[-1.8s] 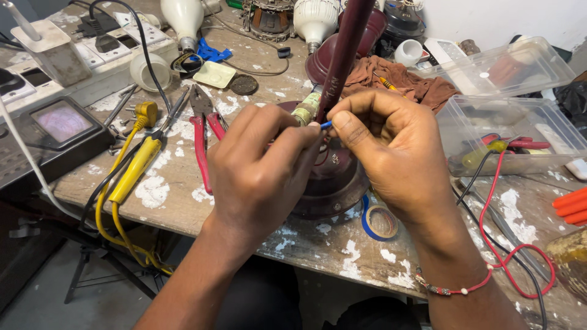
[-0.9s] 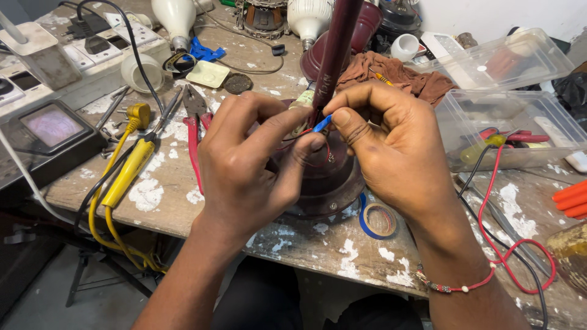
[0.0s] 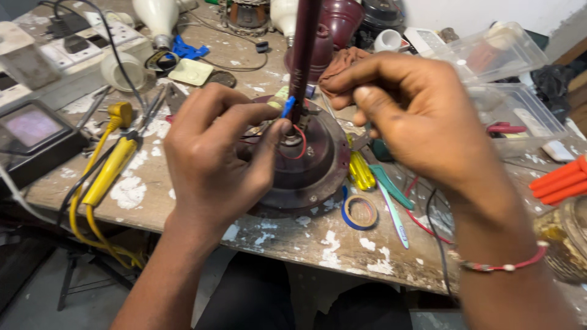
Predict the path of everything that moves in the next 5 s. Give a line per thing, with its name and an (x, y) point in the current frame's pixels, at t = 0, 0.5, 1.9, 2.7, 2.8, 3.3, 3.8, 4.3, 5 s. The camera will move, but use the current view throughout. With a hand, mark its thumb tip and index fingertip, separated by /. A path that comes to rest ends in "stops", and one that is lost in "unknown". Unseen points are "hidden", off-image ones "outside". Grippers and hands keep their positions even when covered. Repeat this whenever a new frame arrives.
red multimeter probe: hidden hidden hidden hidden hidden hidden (464, 129) (508, 139) (420, 153)
black multimeter probe: hidden hidden hidden hidden hidden hidden hidden (501, 153) (394, 150)
thin wire with blue-taped end: (288, 107) (273, 113) (273, 113) (258, 134) (263, 126) stops
left hand: (281, 123)/(270, 113) (308, 144)/(302, 135) (262, 144)/(247, 127) (273, 146)/(249, 122) (279, 155)/(247, 120) (223, 123)/(205, 110) (242, 145)/(237, 134) (297, 185)/(271, 166) (424, 155)/(433, 163)
right hand: (361, 92)/(340, 87) (451, 241)/(459, 239) (450, 192)/(453, 174) (326, 144)/(334, 142) (332, 145)/(337, 143) (454, 150)/(487, 122) (436, 161)/(476, 125) (496, 151)/(509, 125) (433, 246)/(428, 229)

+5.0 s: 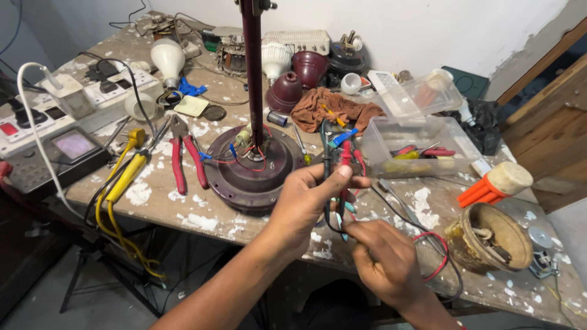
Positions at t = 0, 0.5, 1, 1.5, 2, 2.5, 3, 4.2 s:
red multimeter probe: (345, 170) (291, 177) (244, 160) (260, 166) (323, 173) (353, 205) (367, 176) (433, 127)
black multimeter probe: (327, 168) (282, 185) (234, 172) (243, 181) (252, 178) (320, 193) (287, 168) (265, 164)
snips with blue and teal handles: (336, 151) (336, 151) (336, 151) (336, 151) (336, 151) (336, 151) (336, 151) (396, 154)
left hand: (344, 171)/(357, 177) (296, 186)/(310, 193) (245, 177)/(261, 182) (257, 187)/(265, 195) (261, 161)/(291, 174) (307, 199)/(319, 165) (287, 204)/(308, 174) (271, 193)/(277, 162)
right hand: (360, 239)/(350, 224) (322, 206)/(311, 179) (269, 192)/(242, 163) (271, 197)/(249, 168) (295, 183)/(293, 163) (324, 199)/(326, 203) (351, 168)/(363, 152) (431, 147)/(412, 123)

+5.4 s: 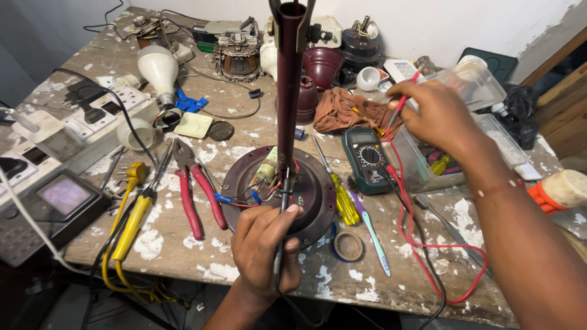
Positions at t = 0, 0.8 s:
red multimeter probe: (403, 101) (338, 215)
black multimeter probe: (285, 200) (291, 223)
left hand: (296, 230)/(289, 207) (286, 243)/(289, 219)
right hand: (395, 108)/(391, 95) (326, 212)/(345, 204)

